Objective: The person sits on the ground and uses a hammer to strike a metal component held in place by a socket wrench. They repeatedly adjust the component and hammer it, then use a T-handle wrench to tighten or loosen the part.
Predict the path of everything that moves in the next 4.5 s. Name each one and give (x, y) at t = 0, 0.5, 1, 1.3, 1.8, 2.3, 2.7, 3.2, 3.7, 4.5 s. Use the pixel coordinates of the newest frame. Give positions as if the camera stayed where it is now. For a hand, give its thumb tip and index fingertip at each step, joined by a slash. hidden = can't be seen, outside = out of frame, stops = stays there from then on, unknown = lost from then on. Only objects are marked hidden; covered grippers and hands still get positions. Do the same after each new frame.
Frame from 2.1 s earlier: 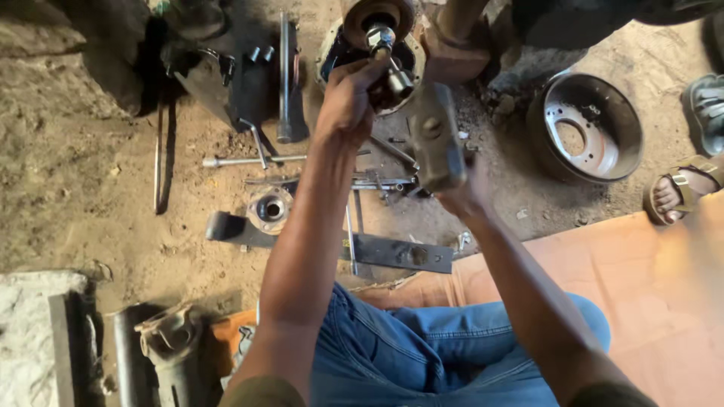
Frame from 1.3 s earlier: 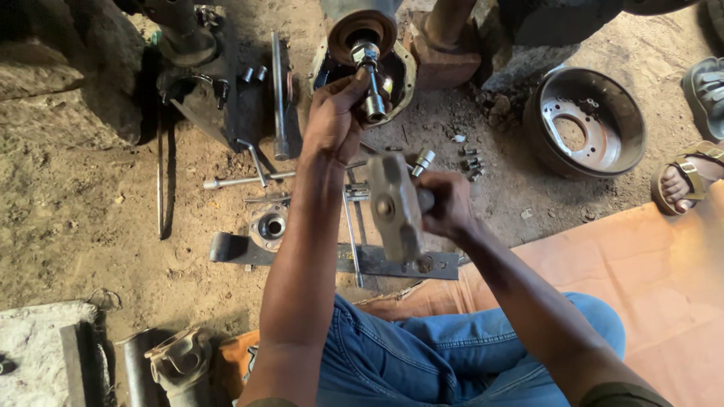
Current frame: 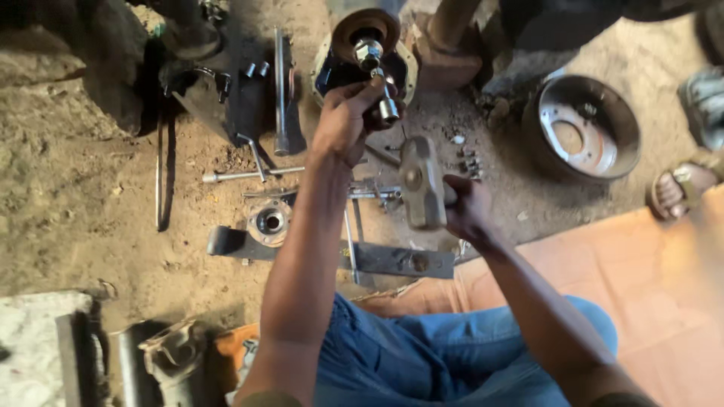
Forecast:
sledgehammer: (425, 185) (408, 229) (397, 168) (402, 180) (399, 175) (485, 279) (426, 191) (410, 231) (396, 174) (466, 289)
right hand: (429, 199)/(437, 192) (428, 234)/(431, 223) (402, 178)/(417, 175) (401, 179)/(418, 175) (403, 178)/(417, 174) (439, 211)/(447, 208) (425, 216)/(427, 202) (415, 227)/(422, 217) (396, 184)/(402, 162) (416, 211)/(421, 197)

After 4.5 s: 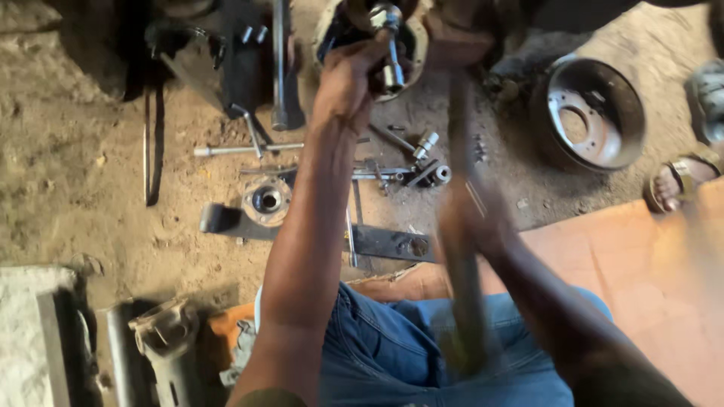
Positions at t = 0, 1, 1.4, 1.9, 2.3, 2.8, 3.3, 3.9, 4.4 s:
sledgehammer: (464, 277) (404, 188) (399, 153) (403, 155) (421, 216) (414, 174) (411, 205) (395, 155) (395, 152)
chrome socket extension bar: (393, 63) (389, 75) (388, 71) (395, 72) (388, 73) (392, 83) (388, 73) (389, 71) (393, 67)
left hand: (382, 49)/(389, 48) (381, 48)/(390, 61) (382, 48)/(397, 59) (386, 41)/(402, 58) (382, 41)/(398, 54) (385, 47)/(401, 58) (377, 44)/(396, 52) stops
right hand: (416, 198)/(421, 183) (401, 188)/(410, 179) (396, 162)/(403, 145) (407, 155)/(412, 147) (426, 185)/(428, 184) (424, 189)/(431, 183) (425, 210)/(431, 205) (398, 160)/(414, 157) (397, 160)/(411, 153)

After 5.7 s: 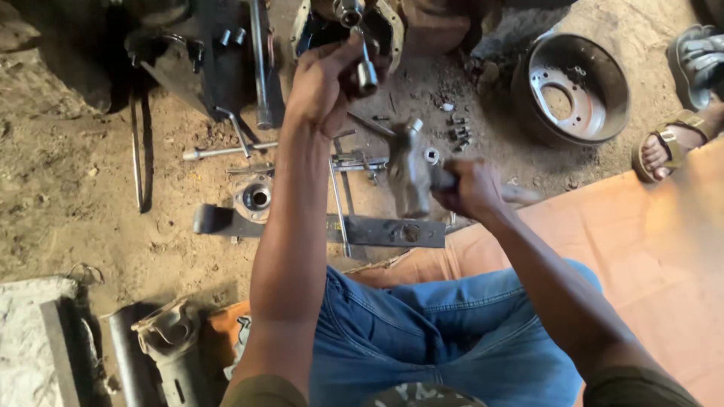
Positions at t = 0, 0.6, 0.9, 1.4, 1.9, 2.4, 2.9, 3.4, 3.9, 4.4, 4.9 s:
sledgehammer: (421, 175) (451, 237) (470, 238) stops
chrome socket extension bar: (365, 63) (338, 111) (354, 110) (370, 113) (397, 161) (398, 155) (398, 150) (390, 114) (475, 204) (402, 132) (373, 126)
long sliding T-handle bar: (371, 124) (371, 124) (371, 124) (371, 124) (371, 124) (366, 121) (407, 158) (430, 151) (505, 210) (388, 168) (394, 173)
large chrome socket: (414, 125) (414, 125) (414, 125) (414, 125) (414, 125) (411, 146) (423, 144) (441, 141) (519, 214) (436, 209) (439, 189)
left hand: (359, 46)/(370, 49) (342, 107)/(346, 119) (357, 112)/(352, 127) (382, 119)/(375, 125) (389, 178)/(382, 170) (394, 164)/(391, 152) (406, 179)/(402, 144) (451, 159)/(424, 129) (514, 229)/(491, 199) (425, 127)/(410, 132) (394, 109)/(382, 119)
right hand: (435, 193)/(441, 184) (443, 257)/(445, 237) (436, 247)/(445, 195) (503, 169)/(480, 188) (432, 135)/(412, 117) (422, 146)/(406, 136) (404, 175)/(400, 159) (451, 156)/(436, 136) (523, 214)/(508, 202) (436, 216)/(439, 201) (392, 197)/(408, 145)

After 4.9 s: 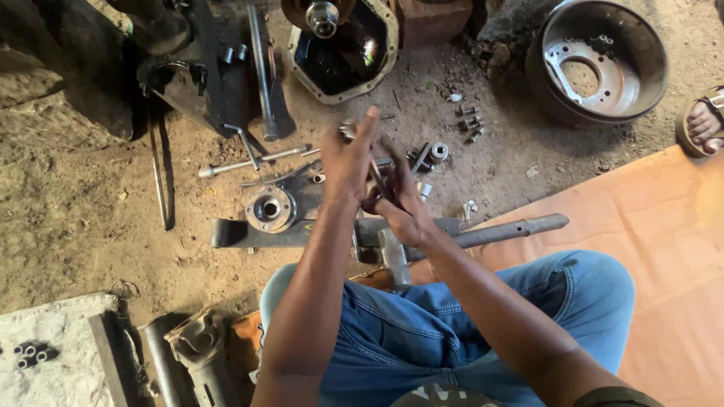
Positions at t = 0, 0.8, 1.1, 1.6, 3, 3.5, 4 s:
chrome socket extension bar: (350, 131) (370, 120) (377, 122) (383, 128) (314, 63) (320, 54) (319, 62)
long sliding T-handle bar: (377, 175) (397, 189) (403, 185) (403, 162) (288, 141) (252, 151) (226, 149)
left hand: (368, 113)/(360, 123) (351, 112)/(366, 104) (366, 113)/(372, 116) (367, 117)/(379, 122) (317, 116)/(323, 100) (326, 106)/(316, 85) (295, 131)/(317, 90)
right hand: (369, 203)/(385, 148) (440, 133)/(409, 122) (445, 127)/(414, 119) (428, 141)/(426, 128) (441, 187)/(440, 168) (425, 211)/(425, 196) (328, 107)/(329, 108)

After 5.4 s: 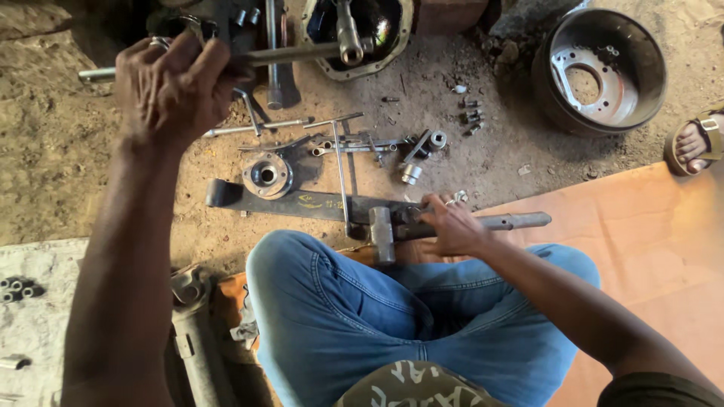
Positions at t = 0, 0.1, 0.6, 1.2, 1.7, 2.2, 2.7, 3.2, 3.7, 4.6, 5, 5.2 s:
sledgehammer: (428, 230) (428, 230) (426, 225) (429, 215) (405, 201) (387, 145) (388, 135) (386, 151) (382, 132) (383, 145) stops
long sliding T-handle bar: (226, 61) (233, 70) (239, 81) (236, 73) (226, 65) (226, 65) (227, 65) (229, 68) (227, 59) (228, 62) stops
left hand: (240, 72)/(207, 76) (242, 75)/(214, 81) (262, 84)/(237, 90) (252, 74)/(231, 83) (242, 60)/(228, 69) (238, 63)/(228, 71) (252, 71)/(231, 71) (259, 73)/(232, 78) (257, 66)/(231, 72) (261, 67)/(237, 75) (264, 70)/(237, 73) (263, 74)/(238, 73)
right hand: (423, 246)/(422, 217) (417, 249)/(421, 217) (416, 243)/(421, 216) (430, 230)/(444, 211) (414, 188)/(422, 167) (403, 150)/(410, 136) (389, 140)/(407, 134) (396, 146)/(407, 135) (406, 132)/(412, 130) (403, 141)/(408, 138) stops

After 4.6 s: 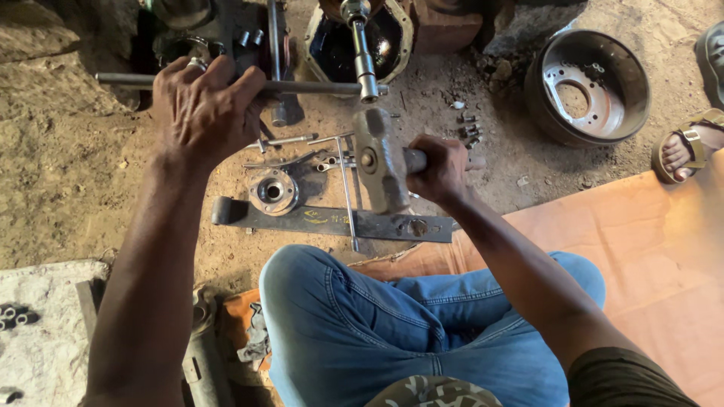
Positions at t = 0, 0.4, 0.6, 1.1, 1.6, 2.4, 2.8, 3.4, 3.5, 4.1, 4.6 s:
sledgehammer: (386, 161) (385, 158) (383, 156) (396, 181) (393, 181) (421, 227) (422, 228) (422, 232) (423, 233) (475, 227) (475, 227)
chrome socket extension bar: (362, 49) (363, 50) (361, 49) (359, 52) (360, 66) (362, 87) (354, 133) (343, 60) (352, 63) (419, 250) (449, 297)
long sliding T-handle bar: (241, 85) (244, 86) (244, 86) (242, 87) (240, 88) (285, 116) (327, 136) (256, 110) (265, 113) (361, 227) (367, 269)
left hand: (272, 89)/(249, 96) (275, 92)/(249, 95) (274, 95)/(250, 95) (274, 91)/(248, 97) (270, 99)/(257, 104) (279, 126)/(271, 147) (329, 116)/(338, 145) (343, 114)/(333, 97) (346, 119)/(340, 100) (403, 254)/(402, 228) (387, 285)/(376, 278)
right hand: (405, 157)/(410, 154) (401, 161)/(410, 154) (406, 162)/(410, 155) (407, 176)/(417, 168) (417, 187)/(422, 169) (425, 240)/(429, 230) (426, 240)/(428, 228) (426, 239)/(427, 229) (426, 239)/(427, 229) (399, 244)/(406, 215) (428, 281)/(428, 259)

